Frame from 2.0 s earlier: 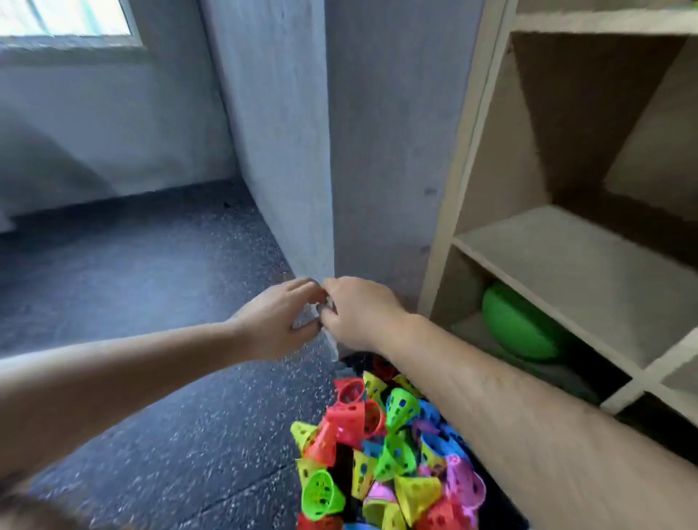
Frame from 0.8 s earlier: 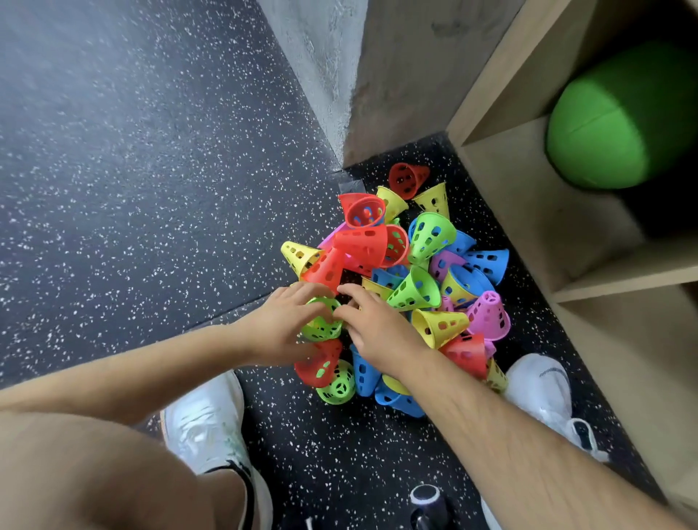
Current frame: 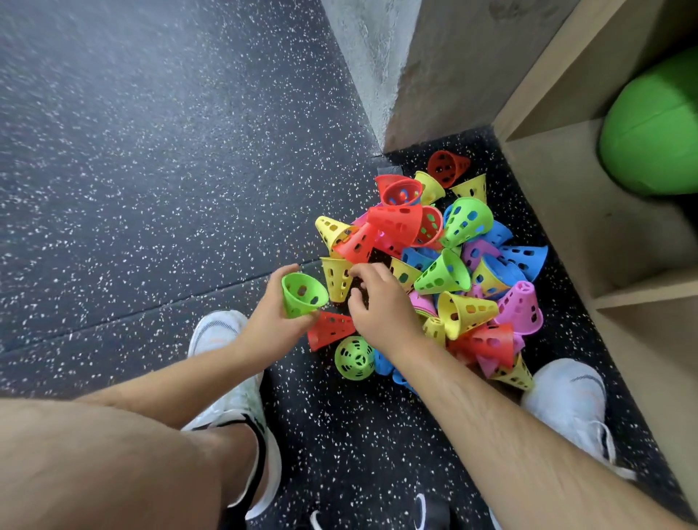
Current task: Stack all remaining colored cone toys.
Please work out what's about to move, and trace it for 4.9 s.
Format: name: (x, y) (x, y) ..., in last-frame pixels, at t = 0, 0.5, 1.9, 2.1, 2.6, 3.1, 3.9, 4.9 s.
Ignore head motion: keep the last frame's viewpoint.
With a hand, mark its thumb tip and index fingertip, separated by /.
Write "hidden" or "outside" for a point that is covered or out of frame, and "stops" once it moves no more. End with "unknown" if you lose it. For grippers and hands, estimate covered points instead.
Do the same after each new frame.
green perforated cone: (303, 295) (291, 293) (276, 295) (274, 298) (275, 299) (272, 302) (283, 311) (293, 324)
yellow perforated cone: (337, 278) (326, 283) (284, 283) (281, 284) (281, 290) hidden hidden hidden
yellow perforated cone: (333, 232) (333, 232) (336, 221) (307, 224) (298, 267) (291, 286) (304, 294) hidden
red perforated cone: (329, 329) (329, 329) (329, 329) (329, 329) (329, 329) (322, 328) (334, 262) (317, 307)
left hand: (316, 313)/(300, 267) (311, 308)/(293, 268) (308, 306)/(281, 265) (309, 304)/(282, 267) (313, 307)/(291, 272) (309, 310)/(286, 278) (321, 319)/(301, 283) (321, 340)/(312, 293)
right hand: (357, 289)/(349, 274) (335, 273)/(339, 269) (316, 238)/(320, 225) (316, 230)/(307, 223) (311, 277)/(303, 269) (334, 322)/(312, 315) (342, 277)/(338, 269) (345, 370)/(341, 342)

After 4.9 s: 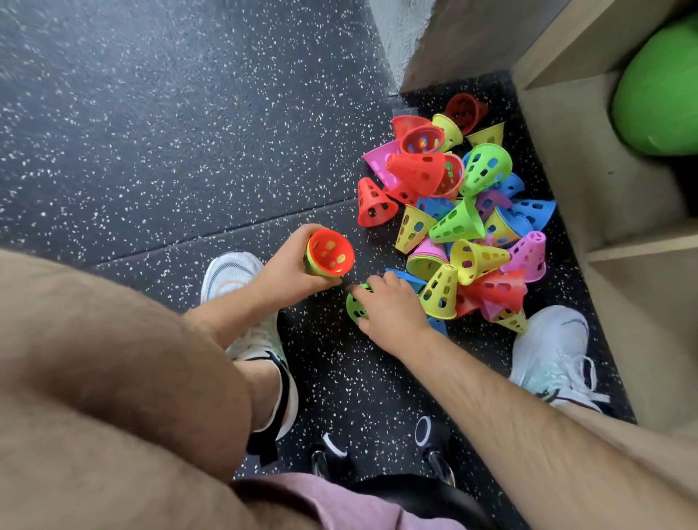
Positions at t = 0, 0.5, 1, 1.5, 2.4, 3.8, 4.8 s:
green perforated cone: (316, 266) (311, 258) (316, 262) (316, 265) (316, 258) (312, 251) (371, 216)
green perforated cone: (359, 304) (385, 235) (345, 246) (344, 249) (326, 240) hidden hidden
red perforated cone: (374, 203) (374, 203) (374, 203) (374, 203) (374, 203) (322, 229) (380, 203)
left hand: (338, 283)/(329, 237) (335, 272)/(321, 231) (341, 283)/(332, 238) (342, 284)/(334, 239) (345, 268)/(327, 229) (336, 261)/(321, 222) (396, 231)/(383, 186)
right hand: (360, 312)/(355, 286) (374, 234)/(389, 197) (345, 248)/(341, 203) (346, 259)/(335, 212) (341, 228)/(352, 204) (334, 244)/(326, 223) (423, 201)/(422, 148)

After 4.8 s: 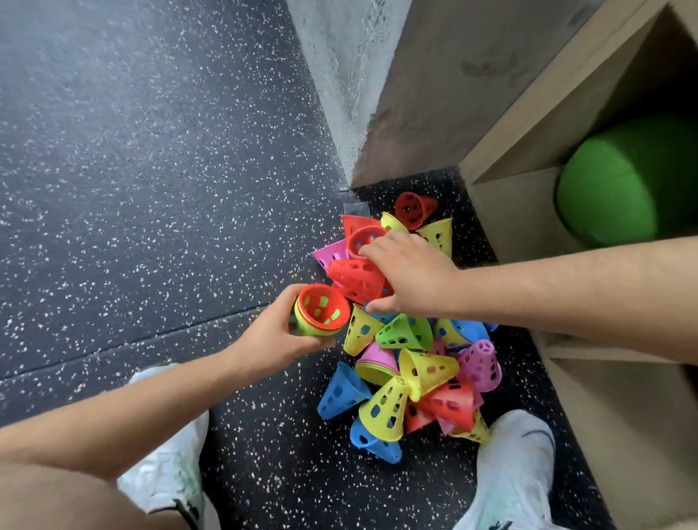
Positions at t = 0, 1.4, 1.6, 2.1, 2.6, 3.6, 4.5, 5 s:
green perforated cone: (309, 327) (322, 315) (326, 312) (322, 304) (313, 295) (280, 298) (303, 271) (300, 271)
red perforated cone: (356, 278) (338, 291) (342, 289) (336, 282) (323, 270) hidden hidden hidden
blue cone with red cone nested inside: (366, 240) (366, 240) (366, 240) (359, 239) (329, 223) (287, 273) hidden hidden
pink perforated cone: (330, 255) (330, 255) (330, 255) (330, 255) (324, 251) (310, 245) stops
left hand: (335, 344)/(323, 293) (347, 329)/(336, 280) (352, 328)/(340, 279) (346, 319)/(334, 272) (337, 304)/(321, 262) (305, 308)/(286, 272) (327, 278)/(308, 245) (323, 276)/(304, 244)
right hand: (364, 311)/(364, 253) (351, 288)/(338, 245) (383, 288)/(370, 249) (376, 248)/(371, 240) (349, 214)/(343, 206) (322, 243)/(318, 242) (357, 210)/(354, 196) (363, 214)/(366, 212)

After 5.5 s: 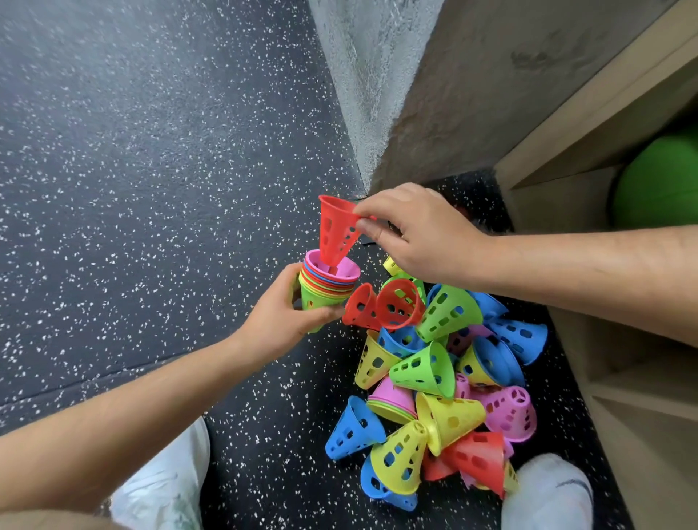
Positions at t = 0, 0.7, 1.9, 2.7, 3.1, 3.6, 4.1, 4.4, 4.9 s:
green perforated cone: (317, 302) (345, 306) (364, 287) (373, 268) (394, 252) (417, 284) (419, 274) (416, 274) (422, 281)
red perforated cone: (337, 229) (370, 269) hidden hidden hidden hidden hidden hidden hidden
yellow perforated cone: (393, 266) (421, 254) (405, 244) (423, 220) (506, 208) hidden hidden hidden hidden
red perforated cone: hidden hidden hidden (447, 189) (456, 192) (436, 219) (437, 212) (435, 214) (448, 226)
yellow perforated cone: (477, 251) (477, 251) (477, 251) (477, 251) (477, 251) (477, 251) (473, 259) (477, 231) (496, 215)
left hand: (343, 311)/(325, 270) (369, 319)/(353, 275) (392, 304)/(371, 261) (401, 289)/(381, 245) (428, 277)/(410, 216) (434, 294)/(427, 208) (439, 283)/(429, 211) (435, 283)/(427, 210) (443, 297)/(435, 180)
right hand: (361, 221)/(353, 216) (429, 240)/(407, 233) (429, 223)/(421, 217) (431, 214)/(450, 181) (457, 219)/(446, 178) (458, 245)/(430, 200) (478, 259)/(466, 232) (492, 221)/(484, 218) (514, 229)/(499, 222)

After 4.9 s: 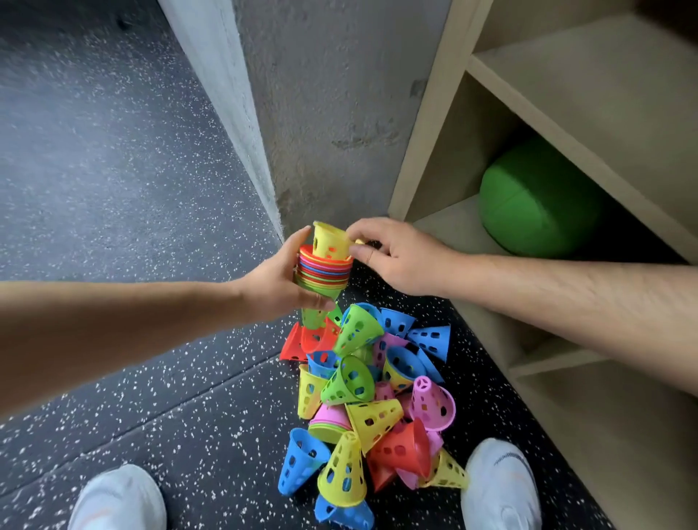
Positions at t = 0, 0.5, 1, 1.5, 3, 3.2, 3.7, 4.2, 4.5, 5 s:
green perforated cone: (316, 305) (309, 368) (295, 388) (288, 385) (297, 403) (296, 416) (285, 458) (285, 456) (292, 441) (308, 411)
yellow perforated cone: (330, 242) (320, 311) (306, 328) hidden hidden hidden hidden hidden hidden hidden
green perforated cone: (358, 329) (359, 328) (348, 317) (294, 321) (300, 340) hidden hidden hidden hidden hidden
red perforated cone: (320, 338) (320, 338) (320, 338) (320, 338) (304, 323) (298, 342) (290, 376) (291, 373) (295, 361) hidden
green perforated cone: (349, 382) (349, 382) (349, 382) (349, 382) (349, 382) (349, 382) (337, 393) (312, 328) (301, 343) (304, 332)
left hand: (330, 312)/(311, 230) (331, 384)/(311, 296) (318, 407)/(302, 308) (306, 400)/(286, 315) (315, 418)/(293, 356) (312, 431)/(291, 364) (303, 481)/(281, 400) (306, 475)/(282, 398) (308, 454)/(290, 382) (331, 424)/(303, 354)
right hand: (351, 248)/(344, 246) (365, 318)/(373, 300) (364, 308)/(366, 311) (316, 328)/(308, 321) (326, 323)/(320, 321) (322, 360)/(307, 341) (341, 400)/(329, 382) (340, 334)/(322, 324) (338, 339)/(329, 341) (336, 342)/(320, 336)

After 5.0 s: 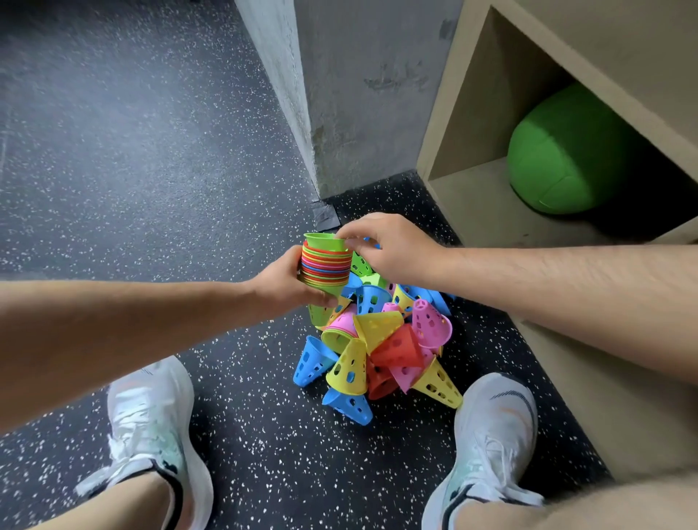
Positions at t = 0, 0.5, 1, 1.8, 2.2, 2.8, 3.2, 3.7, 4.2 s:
green perforated cone: (322, 303) (326, 298) (333, 289) (325, 289) (314, 288) (306, 291) (302, 290) (292, 296) (291, 310)
green perforated cone: (325, 242) (333, 244) (340, 239) (333, 240) hidden hidden hidden hidden hidden
blue perforated cone: (372, 252) (372, 252) (380, 244) (356, 209) (319, 228) (311, 241) (306, 240) (299, 246) hidden
green perforated cone: (361, 264) (361, 264) (361, 264) (361, 264) (361, 264) (361, 264) (352, 257) (309, 210) (296, 255)
left hand: (340, 307)/(323, 263) (339, 304)/(325, 262) (346, 296)/(333, 255) (338, 295)/(326, 256) (329, 293)/(313, 257) (313, 292)/(303, 259) (310, 290)/(298, 259) (299, 300)/(291, 265) (299, 312)/(289, 277)
right hand: (349, 242)/(337, 237) (374, 241)/(355, 228) (398, 244)/(369, 243) (370, 195)/(358, 189) (334, 226)/(328, 226) (358, 236)/(343, 232) (358, 247)/(355, 245) (327, 198)/(326, 197) (319, 248)/(300, 244)

